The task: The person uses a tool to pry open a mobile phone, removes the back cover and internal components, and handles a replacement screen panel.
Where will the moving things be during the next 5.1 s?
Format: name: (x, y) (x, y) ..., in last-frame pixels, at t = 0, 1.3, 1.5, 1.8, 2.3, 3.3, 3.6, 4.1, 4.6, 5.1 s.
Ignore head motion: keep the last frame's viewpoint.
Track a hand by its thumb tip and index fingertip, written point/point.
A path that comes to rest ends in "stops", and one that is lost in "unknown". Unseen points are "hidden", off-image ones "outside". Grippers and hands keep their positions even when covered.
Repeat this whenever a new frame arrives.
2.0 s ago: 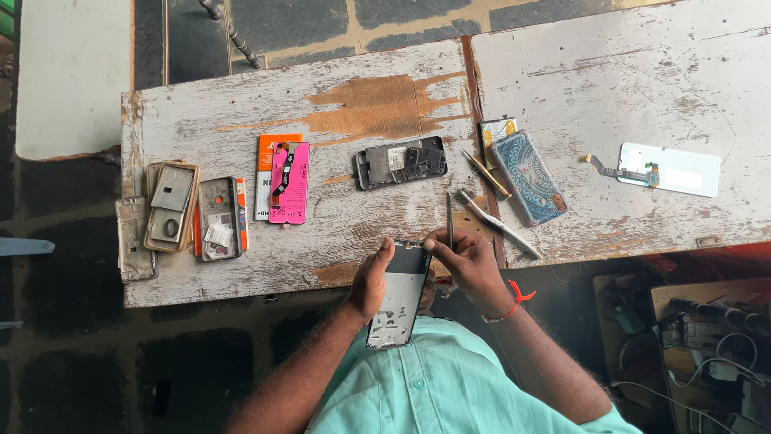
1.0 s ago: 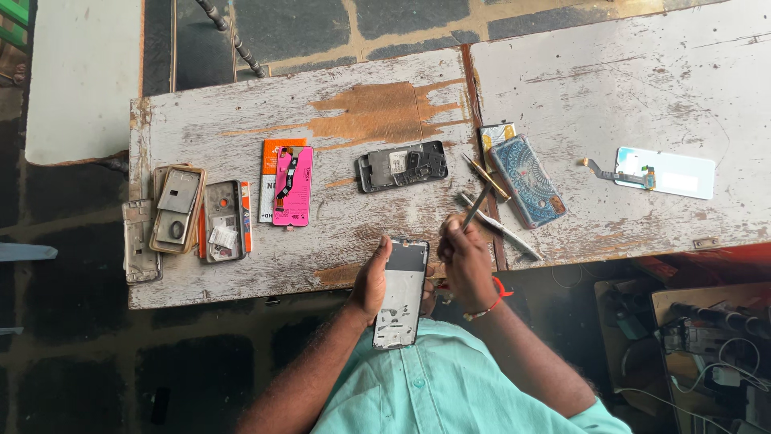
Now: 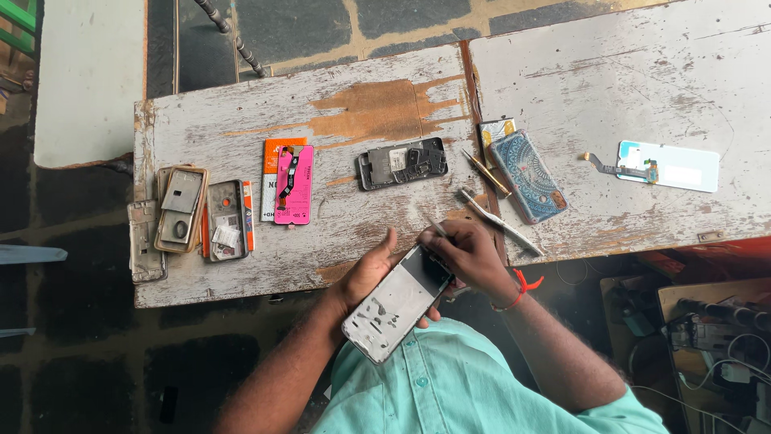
grey phone frame with black rim: (398, 304) (402, 315) (402, 314) (405, 314) (407, 310) (407, 310) (410, 305) (400, 315) (361, 248) (360, 243)
thin flat metal pry tool: (438, 230) (469, 290) (471, 285) (468, 285) (476, 282) (479, 275) (495, 251) (421, 257) (407, 241) (474, 218)
left hand: (387, 228)/(444, 269) (395, 244)/(434, 233) (394, 243)/(432, 232) (396, 243)/(436, 232) (399, 240)/(437, 226) (402, 240)/(438, 228) (401, 239)/(438, 225) (395, 221)/(460, 279) (366, 244)/(379, 207) (368, 238)/(385, 199)
right hand: (428, 240)/(422, 243) (436, 275)/(436, 269) (439, 268)/(440, 263) (440, 270)/(443, 263) (443, 266)/(449, 260) (446, 265)/(447, 260) (470, 248)/(469, 243) (440, 255)/(423, 242) (415, 245)/(414, 228) (447, 235)/(442, 235)

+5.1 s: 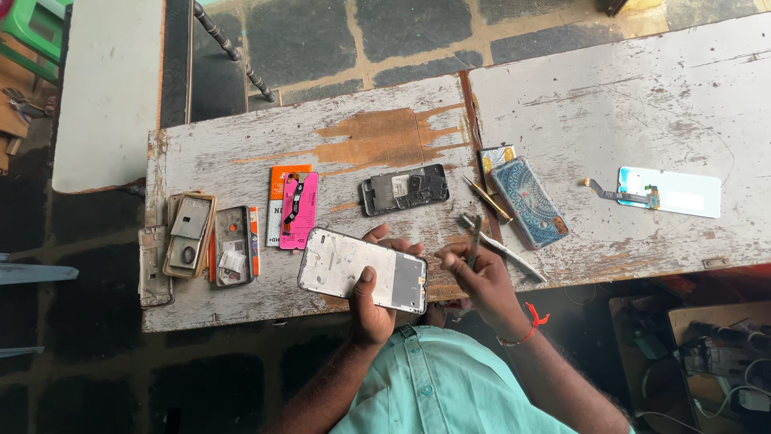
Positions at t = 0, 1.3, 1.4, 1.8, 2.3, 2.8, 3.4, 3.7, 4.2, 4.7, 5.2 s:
thin flat metal pry tool: (475, 245) (442, 306) (443, 306) (452, 299) (441, 297) (441, 298) (445, 295) (442, 293) (442, 296) (465, 295) (441, 256)
left hand: (370, 267)/(387, 228) (375, 261)/(378, 242) (375, 260)/(378, 242) (374, 262)/(376, 241) (372, 266)/(373, 245) (373, 266)/(375, 245) (372, 265)/(374, 243) (372, 267)/(374, 244) (373, 267)/(374, 247) (375, 266)/(376, 244) (361, 260)/(382, 232)
right hand: (448, 262)/(443, 261) (428, 303)/(421, 291) (428, 303)/(419, 290) (428, 296)/(426, 288) (419, 294)/(422, 289) (417, 292)/(421, 286) (420, 291)/(422, 283) (417, 288)/(424, 283) (418, 291)/(424, 287) (440, 285)/(440, 275) (447, 277)/(454, 263)

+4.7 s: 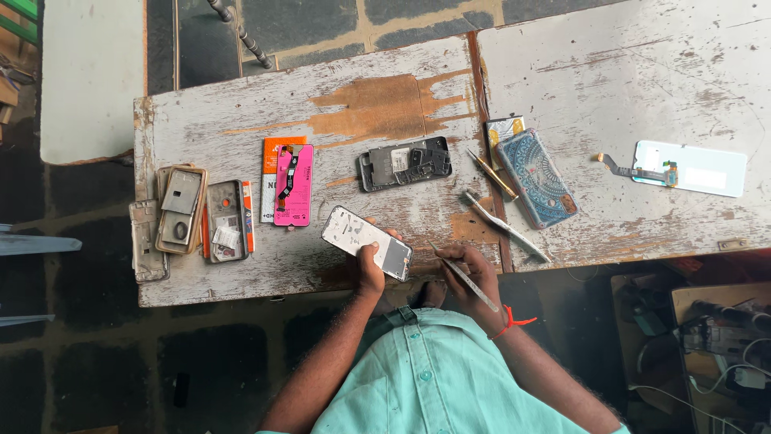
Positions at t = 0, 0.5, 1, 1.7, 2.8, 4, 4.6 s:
grey phone frame with black rim: (367, 242) (369, 246) (395, 264) (400, 274) (411, 282) (356, 273) (340, 276)
thin flat metal pry tool: (466, 280) (444, 234) (440, 218) stops
left hand: (374, 245)/(376, 222) (359, 241)/(381, 211) (352, 258)/(391, 229) (357, 259)/(428, 259) (375, 261)/(426, 253) (357, 276)/(378, 238) (332, 308)/(374, 228)
right hand: (442, 265)/(441, 255) (449, 257)/(456, 242) (406, 248)/(413, 251) (443, 210)/(441, 193) (415, 295)/(405, 241) (431, 253)/(432, 247) (465, 298)/(464, 262)

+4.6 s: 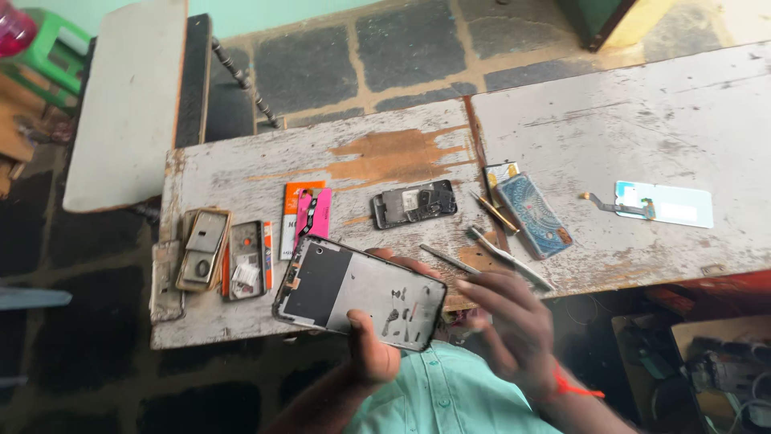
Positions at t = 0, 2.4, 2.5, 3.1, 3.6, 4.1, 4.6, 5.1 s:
grey phone frame with black rim: (359, 293) (338, 261) (337, 264) (360, 264) stops
silver-backed smartphone: hidden hidden hidden (496, 267) (424, 245) (388, 249) (388, 243) (391, 241)
left hand: (355, 317)/(389, 252) (378, 296)/(339, 291) (386, 295)/(354, 288) (459, 251)/(507, 222) (396, 236)/(411, 205) (367, 239)/(380, 212) (420, 283)/(391, 230) (428, 271)/(376, 213)

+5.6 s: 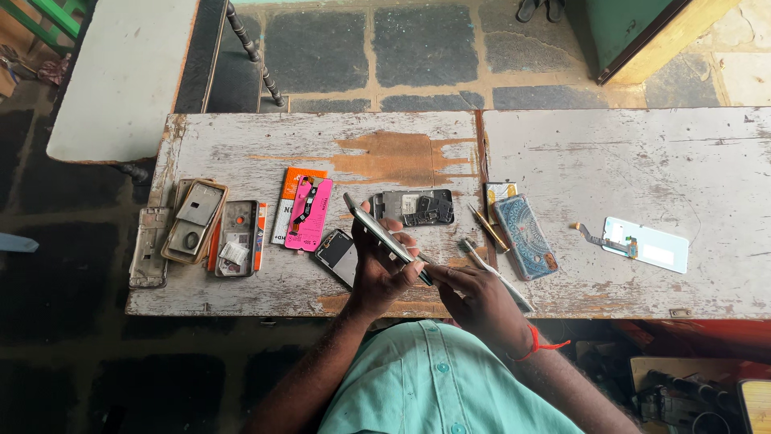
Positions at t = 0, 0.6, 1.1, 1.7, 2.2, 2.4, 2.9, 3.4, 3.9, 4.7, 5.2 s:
silver-backed smartphone: (388, 240) (387, 244) (379, 244) (382, 246) (385, 247) (387, 248) (391, 247) (392, 250) (396, 251) (407, 258) (398, 256)
left hand: (416, 266)/(367, 207) (409, 267)/(369, 211) (390, 256)/(382, 226) (389, 256)/(387, 233) (391, 256)/(391, 232) (390, 257)/(394, 234) (393, 257)/(398, 235) (393, 261)/(404, 235) (383, 253)/(410, 243) (380, 247)/(406, 259) (421, 272)/(401, 243)
right hand: (441, 288)/(425, 264) (436, 287)/(422, 262) (426, 284)/(414, 261) (421, 290)/(409, 260) (422, 285)/(412, 259) (423, 287)/(412, 259) (429, 285)/(418, 256) (425, 299)/(416, 266) (437, 296)/(420, 268) (428, 272)/(419, 255) (420, 267)/(413, 246)

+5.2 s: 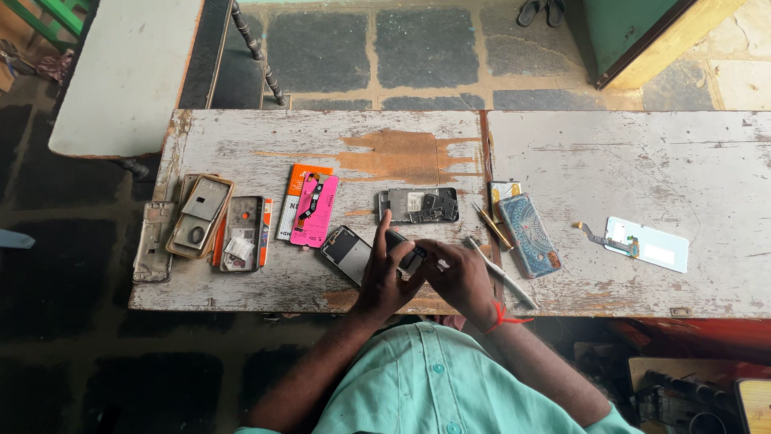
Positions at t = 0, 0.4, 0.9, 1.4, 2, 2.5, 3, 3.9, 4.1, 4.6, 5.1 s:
silver-backed smartphone: (406, 252) (416, 280) (419, 286) (418, 285) (420, 284) (420, 283) (420, 283) (417, 261) (417, 260) (417, 262) (412, 258)
left hand: (428, 268)/(409, 238) (430, 259)/(418, 233) (426, 265)/(417, 241) (424, 262)/(413, 242) (424, 263)/(415, 242) (426, 264)/(413, 243) (425, 266)/(411, 243) (406, 246)/(381, 219) (407, 249)/(381, 219) (410, 252)/(382, 219) (416, 264)/(383, 231)
right hand: (427, 263)/(421, 242) (427, 237)/(420, 241) (426, 250)/(422, 246) (428, 271)/(419, 272) (429, 276)/(418, 278) (434, 288)/(420, 282) (434, 294)/(422, 285) (455, 281)/(445, 264) (443, 289)/(435, 272) (445, 290)/(438, 276) (443, 290)/(438, 262)

